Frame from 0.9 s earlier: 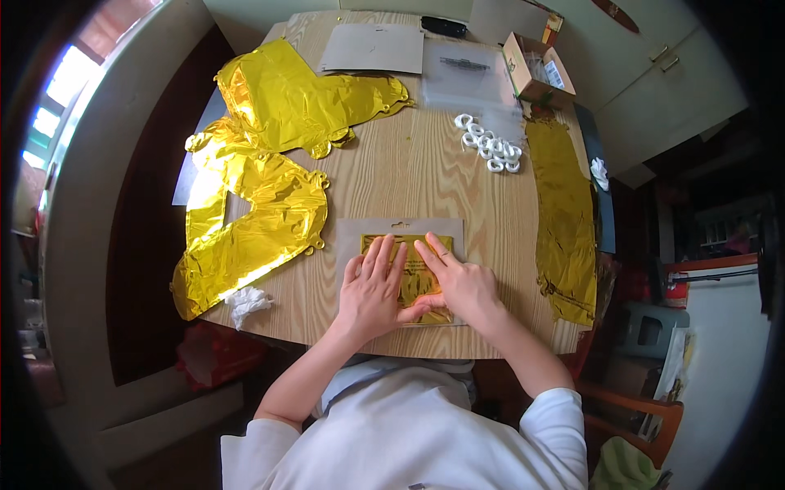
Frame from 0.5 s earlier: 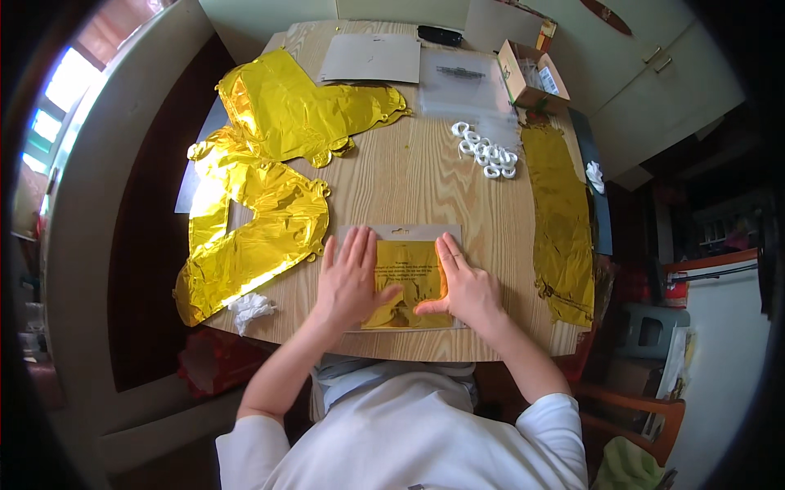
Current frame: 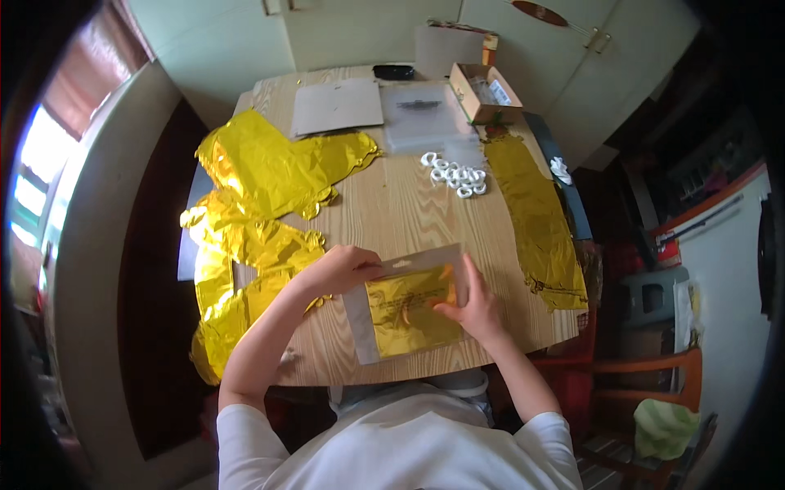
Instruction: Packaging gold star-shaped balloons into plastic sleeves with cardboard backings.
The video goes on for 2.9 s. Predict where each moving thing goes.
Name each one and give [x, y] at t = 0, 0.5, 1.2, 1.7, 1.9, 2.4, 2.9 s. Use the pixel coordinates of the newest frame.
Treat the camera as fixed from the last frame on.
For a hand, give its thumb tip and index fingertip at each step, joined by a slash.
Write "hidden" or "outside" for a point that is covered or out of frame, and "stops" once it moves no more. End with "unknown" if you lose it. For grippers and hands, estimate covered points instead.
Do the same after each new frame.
gold balloon in plastic sleeve with cardboard backing: [408, 305] [451, 316] [367, 307] [427, 293] [444, 309] [423, 304] [427, 301]
left hand: [381, 274]/[376, 271] [389, 310]/[384, 304] [302, 305]/[299, 303] [372, 303]/[359, 300] [386, 308]/[385, 306] [379, 278]/[375, 279] [379, 277]/[371, 280]
right hand: [434, 305]/[468, 255] [481, 316]/[494, 273] [500, 291]/[500, 293] [491, 323]/[501, 307] [489, 336]/[518, 288] [465, 328]/[474, 328] [490, 312]/[488, 328]

